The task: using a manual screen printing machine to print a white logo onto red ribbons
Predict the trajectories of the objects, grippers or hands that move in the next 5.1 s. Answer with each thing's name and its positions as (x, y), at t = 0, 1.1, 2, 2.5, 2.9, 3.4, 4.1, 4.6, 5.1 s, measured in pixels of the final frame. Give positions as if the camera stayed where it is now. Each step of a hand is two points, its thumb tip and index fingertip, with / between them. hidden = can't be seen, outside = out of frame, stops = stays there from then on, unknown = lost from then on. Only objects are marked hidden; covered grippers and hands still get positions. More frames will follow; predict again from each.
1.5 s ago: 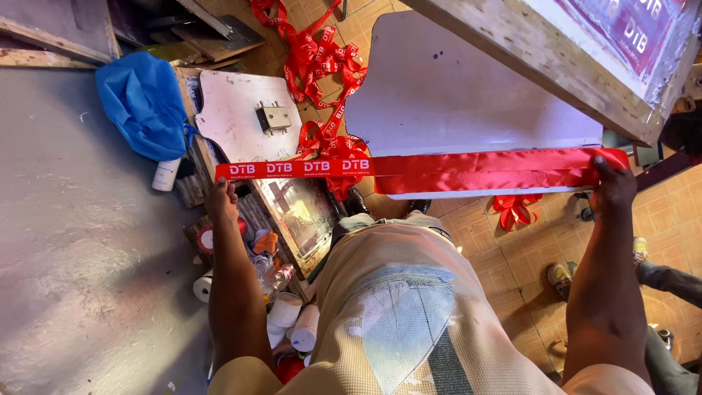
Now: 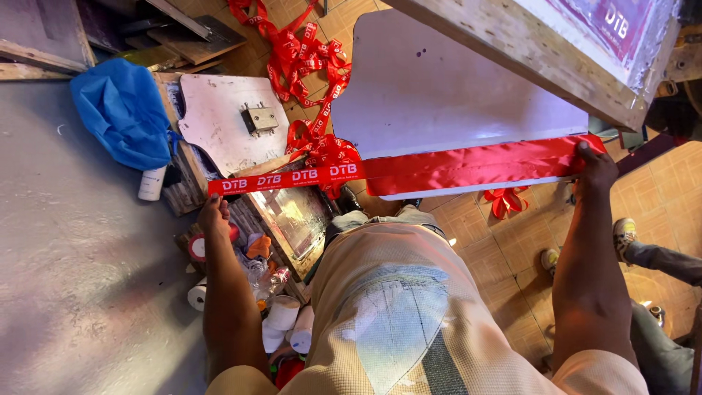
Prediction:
wooden screen printing frame: (570, 44) (570, 44) (570, 44) outside outside (477, 82) (442, 116) (446, 114) (447, 120)
small dark squeegee: hidden hidden outside outside outside outside (560, 104) (536, 124) (411, 144)
red satin ribbon: (411, 165) (411, 166) (465, 160) (482, 161) (482, 161) hidden hidden hidden hidden
left hand: (217, 192)/(219, 193) (223, 193)/(225, 193) (384, 181)/(380, 161) (392, 189)/(381, 205) (358, 178)/(368, 202) (333, 216)/(338, 233) (340, 224)/(337, 204) (347, 218)/(344, 203) (335, 193)/(351, 208)
right hand: (578, 139)/(590, 160) (577, 141)/(588, 152) (514, 158)/(522, 149) (550, 88)/(584, 68) (589, 129)/(589, 131) (559, 223)/(551, 211) (542, 106)/(552, 97) (535, 127)/(543, 121) (430, 147)/(432, 144)

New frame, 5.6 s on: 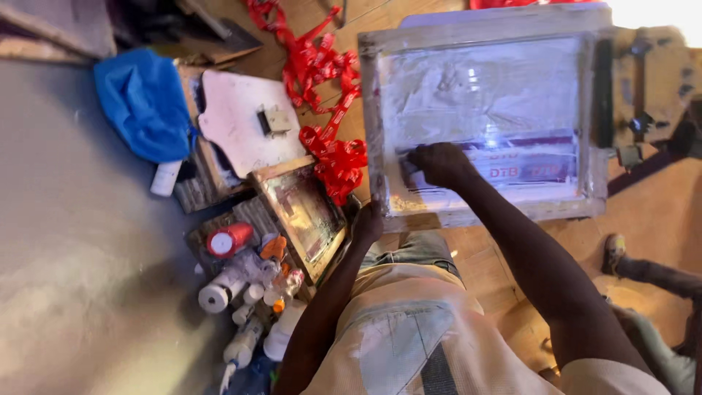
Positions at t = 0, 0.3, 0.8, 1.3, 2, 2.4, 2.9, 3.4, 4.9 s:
small dark squeegee: (412, 166) (505, 155) (521, 160) (587, 156) (406, 157) (507, 153) (573, 158) (422, 165) (603, 105)
left hand: (377, 195)/(381, 213) (375, 196)/(380, 209) (373, 198)/(371, 192) (375, 198)/(365, 191) (377, 206)/(377, 208) (376, 210)/(379, 202) (374, 198)/(363, 186) (375, 195)/(382, 214) (370, 218)/(369, 207)
right hand: (423, 163)/(413, 159) (512, 157)/(506, 151) (515, 166)/(521, 160) (589, 164)/(599, 164) (395, 176)/(405, 175) (508, 161)/(520, 161) (570, 161)/(586, 164) (430, 184)/(435, 178) (555, 145)/(573, 140)

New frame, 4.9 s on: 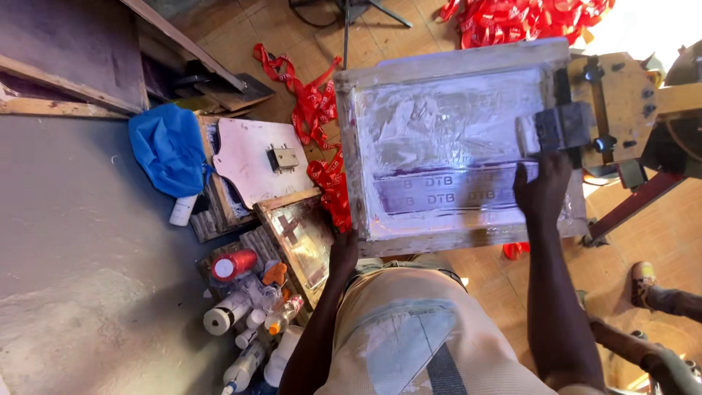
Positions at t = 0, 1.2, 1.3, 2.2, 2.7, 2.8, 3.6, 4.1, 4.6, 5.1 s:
wooden screen printing frame: (458, 151) (505, 143) (507, 136) (569, 97) stops
red satin ribbon: hidden (446, 203) (446, 203) (499, 193) (499, 194) (499, 192) (492, 189) (445, 197) (436, 197) (438, 198)
left hand: (356, 240)/(356, 230) (371, 223)/(379, 236) (371, 223)/(381, 238) (378, 207)/(386, 216) (380, 214)/(379, 212) (384, 216)/(379, 214) (312, 211)/(313, 212) (266, 227)/(265, 222) (247, 226)/(250, 224) (246, 225)/(251, 225)
right hand: (518, 166)/(533, 161) (508, 204)/(530, 196) (518, 205)/(534, 193) (582, 196)/(581, 207) (591, 186)/(586, 203) (588, 189)/(589, 200) (645, 190)/(644, 199) (578, 195)/(586, 195) (572, 189)/(584, 200) (575, 190)/(587, 198)

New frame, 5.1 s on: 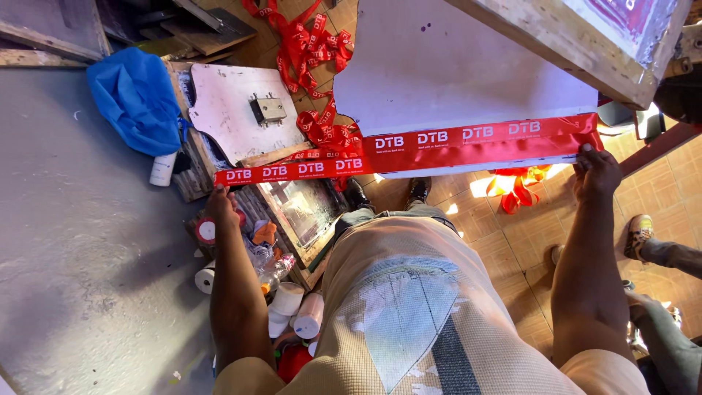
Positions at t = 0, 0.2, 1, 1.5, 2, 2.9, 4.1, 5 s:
red satin ribbon: (417, 161) (414, 162) (422, 161) (421, 158) (424, 156) (469, 143) (459, 144) (459, 144)
red satin ribbon: (474, 134) (474, 134) (474, 134) (474, 134) (474, 134) (474, 134) (471, 139) (483, 163)
left hand: (221, 186)/(228, 186) (223, 184)/(226, 183) (228, 186)/(228, 184) (229, 185)/(231, 183) (231, 186)/(231, 184) (410, 182)/(413, 166) (357, 159)/(359, 156) (313, 164)/(308, 165)
right hand: (581, 144)/(594, 152) (584, 142)/(595, 154) (581, 151)/(597, 155) (581, 147)/(595, 156) (584, 147)/(598, 154) (433, 180)/(438, 165) (599, 137)/(607, 137) (686, 177)/(691, 171)

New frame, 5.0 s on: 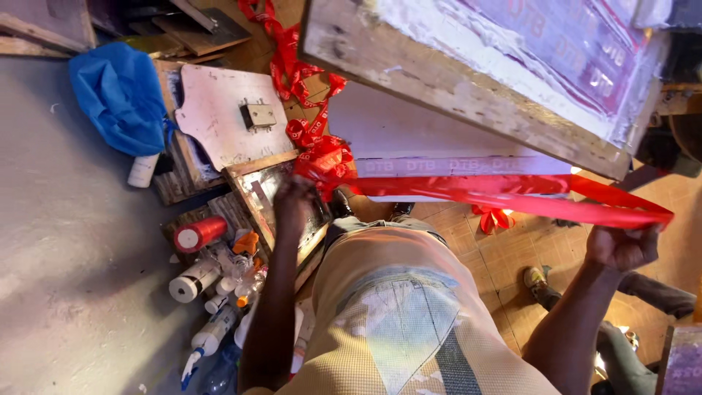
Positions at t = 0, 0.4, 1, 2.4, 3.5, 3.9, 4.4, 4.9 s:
wooden screen printing frame: (505, 66) (505, 66) (505, 66) (505, 66) (505, 66) (505, 66) outside (495, 62)
red satin ribbon: (472, 195) (423, 175) (405, 167) (407, 168) (435, 169) (434, 164) (434, 164) hidden
left hand: (307, 181)/(301, 181) (230, 172)/(235, 177) (206, 179)/(209, 176) (215, 181)/(216, 179) (387, 191)/(391, 172) (360, 171)/(362, 170) (385, 176)/(391, 190) (302, 162)/(343, 172)
right hand: (653, 223)/(657, 219) (592, 174)/(597, 176) (567, 166)/(576, 179) (569, 165)/(577, 174) (463, 176)/(476, 169) (498, 164)/(506, 159) (536, 134)/(544, 132) (521, 232)/(528, 217)

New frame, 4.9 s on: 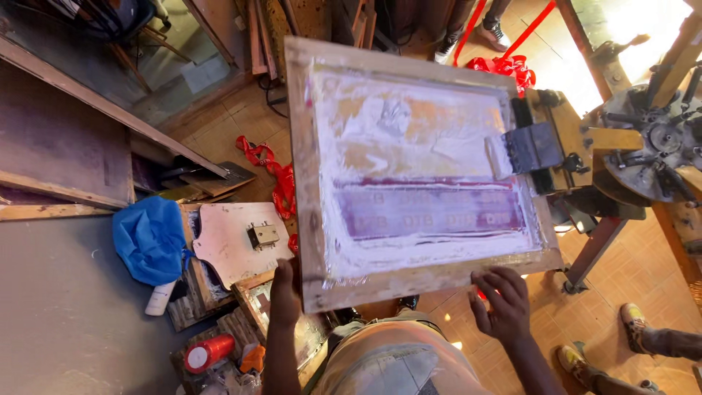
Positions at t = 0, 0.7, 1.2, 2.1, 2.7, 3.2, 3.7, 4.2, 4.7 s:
wooden screen printing frame: (417, 170) (405, 220) stops
small dark squeegee: (524, 150) (481, 191) (463, 199) (476, 240) (344, 264) (438, 242) (448, 240) (324, 262) (409, 244)
left hand: (283, 262)/(320, 266) (314, 295)/(320, 306) (328, 297)/(327, 297) (326, 292)/(331, 298) (322, 291)/(330, 300) (324, 292)/(332, 299) (320, 290)/(329, 297) (328, 292)/(333, 303) (324, 290)/(330, 304)
right hand: (471, 290)/(472, 277) (493, 185)/(509, 182) (463, 201)/(472, 200) (493, 244)/(503, 242) (370, 277)/(373, 268) (460, 244)/(471, 243) (465, 245)/(473, 247) (347, 274)/(353, 270) (430, 245)/(440, 246)

